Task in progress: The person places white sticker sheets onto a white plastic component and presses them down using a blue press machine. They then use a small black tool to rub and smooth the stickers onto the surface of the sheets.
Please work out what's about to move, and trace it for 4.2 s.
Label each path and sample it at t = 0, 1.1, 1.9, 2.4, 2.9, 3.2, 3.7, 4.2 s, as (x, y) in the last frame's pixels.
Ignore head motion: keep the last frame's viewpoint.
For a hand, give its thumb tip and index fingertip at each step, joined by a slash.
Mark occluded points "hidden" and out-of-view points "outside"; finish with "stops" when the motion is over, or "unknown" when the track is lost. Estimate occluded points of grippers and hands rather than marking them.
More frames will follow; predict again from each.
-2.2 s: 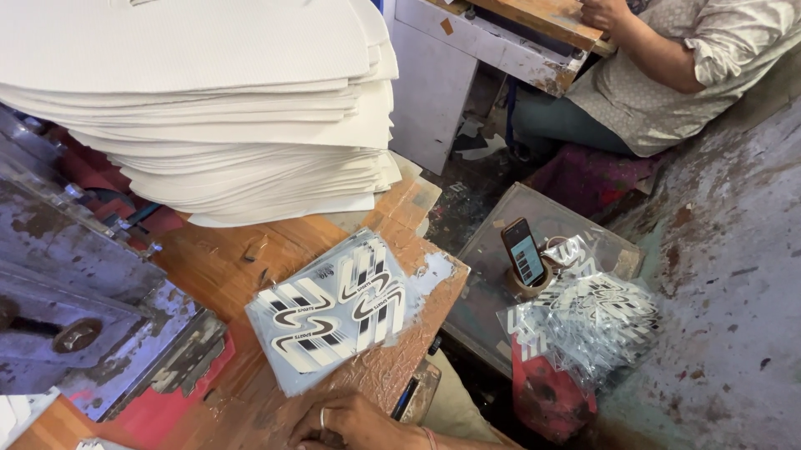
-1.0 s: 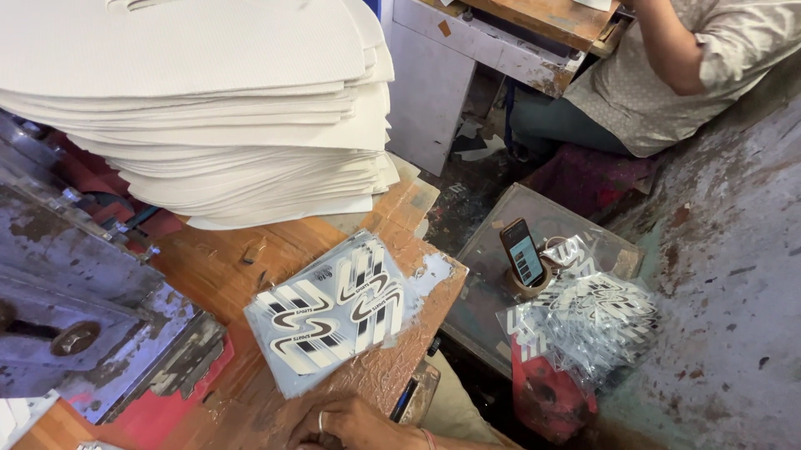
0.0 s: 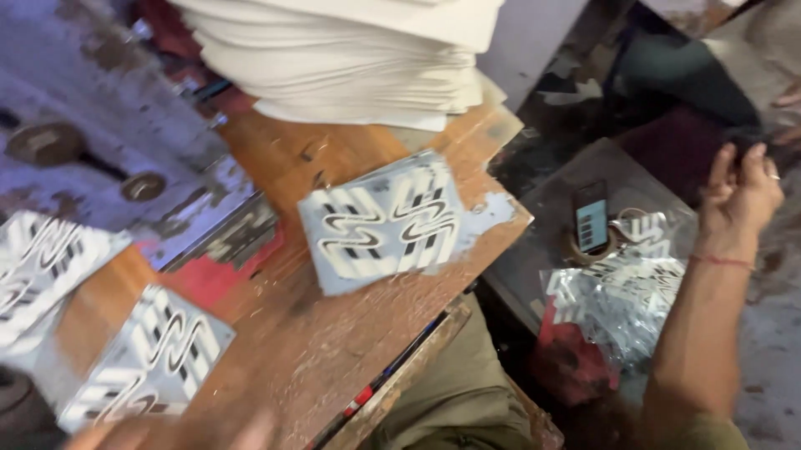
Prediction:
small black rubbing pad: (743, 140) (416, 311) (466, 210) (437, 195) (446, 239) (507, 269) (510, 271) (526, 263)
clear sheet with white stickers: (382, 225) (382, 225) (382, 225) (382, 225) (382, 225) (382, 225) (398, 206) (397, 212)
left hand: (358, 407)/(326, 344) (439, 319)/(434, 288) (439, 260)/(415, 197) (436, 256)/(410, 195) (433, 256)/(408, 193) (373, 216)/(340, 171) (351, 199)/(336, 193) (354, 200)/(340, 192)
right hand: (762, 147)/(752, 153) (451, 325)/(440, 293) (473, 216)/(465, 198) (460, 244)/(452, 235) (465, 263)/(457, 255) (529, 286)/(525, 273) (521, 283)/(515, 272) (532, 275)/(532, 236)

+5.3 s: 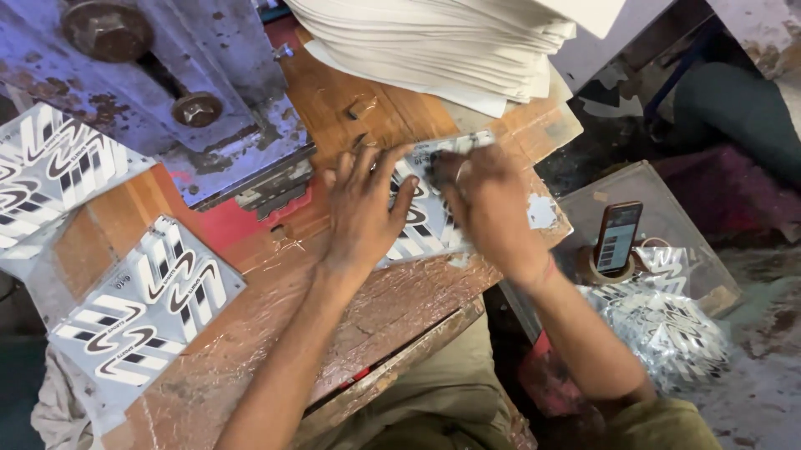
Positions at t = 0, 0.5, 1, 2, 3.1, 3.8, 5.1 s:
small black rubbing pad: (444, 167) (439, 172) (539, 280) (518, 208) (431, 144) (568, 180) (421, 196)
clear sheet with white stickers: (414, 200) (415, 197) (427, 203) (167, 323) (167, 323) (167, 323) hidden
clear sheet with white stickers: hidden hidden hidden (417, 198) (417, 198) (397, 225) (190, 320)
left hand: (416, 182)/(409, 146) (416, 180)/(408, 146) (397, 169)/(393, 162) (349, 245)/(326, 197) (401, 160)/(401, 135) (328, 239)/(337, 217) (397, 156)/(403, 136)
right hand: (453, 185)/(455, 170) (453, 194)/(448, 187) (552, 287)/(545, 271) (515, 223)/(526, 194) (441, 178)/(442, 164) (565, 182)/(572, 186) (427, 200)/(430, 189)

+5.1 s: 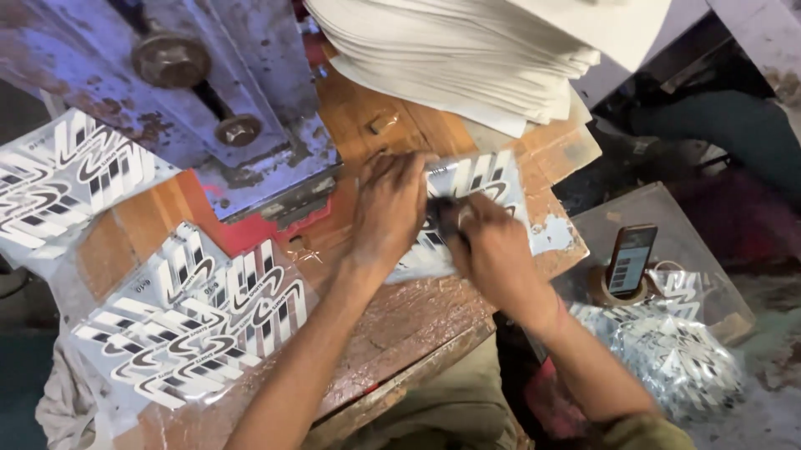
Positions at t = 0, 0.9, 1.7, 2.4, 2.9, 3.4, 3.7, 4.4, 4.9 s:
small black rubbing pad: (444, 215) (521, 209) (465, 206) (559, 277) (513, 218) (498, 245) (454, 169) (581, 280) (496, 249)
clear sheet with white stickers: hidden (437, 215) (437, 215) (418, 250) (215, 323) (215, 323) (215, 323) hidden hidden
clear sheet with white stickers: hidden hidden hidden hidden (437, 218) (437, 218) (437, 218) (251, 316) (223, 316)
left hand: (423, 174)/(430, 156) (392, 241)/(374, 191) (432, 184)/(429, 159) (355, 256)/(373, 234) (429, 195)/(411, 152) (429, 183)/(425, 156) (428, 184)/(427, 158) (255, 292)/(258, 261) (432, 183)/(423, 152)
right hand: (451, 219)/(454, 209) (522, 219)/(530, 209) (466, 223)/(471, 213) (551, 287)/(558, 284) (509, 230)/(516, 215) (499, 255)/(503, 243) (460, 176)/(469, 175) (567, 276)/(575, 274) (501, 261)/(502, 245)

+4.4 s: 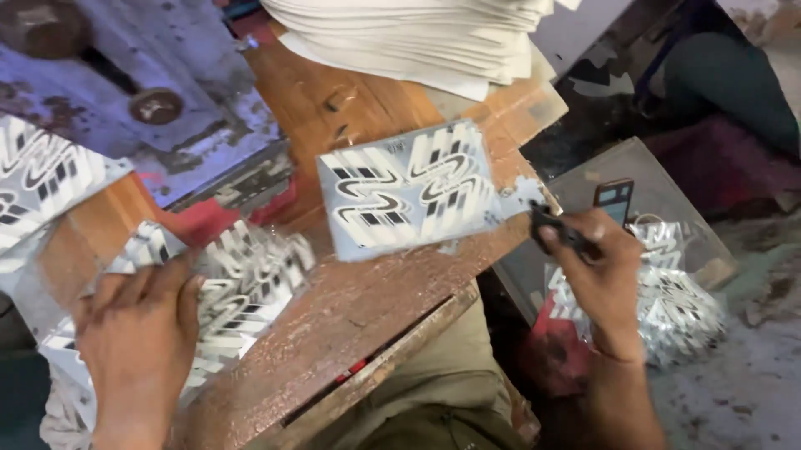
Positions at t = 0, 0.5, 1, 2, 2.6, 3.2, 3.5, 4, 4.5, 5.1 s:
small black rubbing pad: (556, 230) (467, 208) (434, 193) (485, 176) (464, 210) (409, 219) (532, 242) (474, 187) (462, 237) (420, 234)
clear sheet with white stickers: (225, 300) (197, 303) (197, 303) hidden hidden hidden hidden hidden hidden hidden
clear sheet with white stickers: hidden hidden hidden (403, 182) (403, 182) (403, 182) (336, 261) (201, 301) stops
left hand: (221, 274)/(220, 242) (397, 147)/(384, 115) (393, 153)/(388, 122) (359, 209)/(333, 154) (390, 147)/(388, 120) (388, 151)/(389, 130) (277, 244)/(296, 220) (402, 149)/(385, 114) (401, 150)/(393, 125) (396, 153)/(394, 135)
right hand: (541, 228)/(549, 225) (473, 220)/(473, 203) (439, 209)/(435, 195) (482, 186)/(488, 175) (468, 221)/(470, 210) (420, 238)/(418, 223) (514, 254)/(515, 246) (474, 210)/(471, 191) (467, 236)/(463, 222) (420, 254)/(413, 239)

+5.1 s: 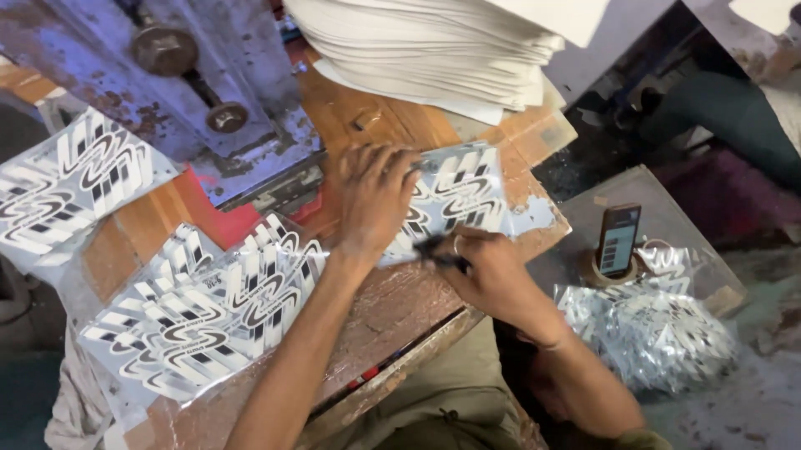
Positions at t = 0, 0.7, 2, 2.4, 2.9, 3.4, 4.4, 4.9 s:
small black rubbing pad: (438, 251) (502, 200) (569, 205) (490, 208) (484, 205) (448, 151) (499, 205) (493, 214)
clear sheet with white stickers: hidden (430, 208) (318, 283) (225, 312) (225, 312) (225, 312) hidden hidden
left hand: (418, 177)/(416, 161) (420, 190)/(401, 148) (280, 274)/(295, 255) (392, 227)/(366, 177) (413, 183)/(400, 154) (412, 183)/(402, 162) (397, 214)/(374, 163) (413, 180)/(406, 164)
right hand: (438, 270)/(432, 256) (493, 201)/(501, 194) (550, 199)/(562, 195) (493, 213)/(497, 202) (481, 224)/(487, 218) (438, 161)/(447, 161) (491, 204)/(502, 200) (488, 224)/(493, 222)

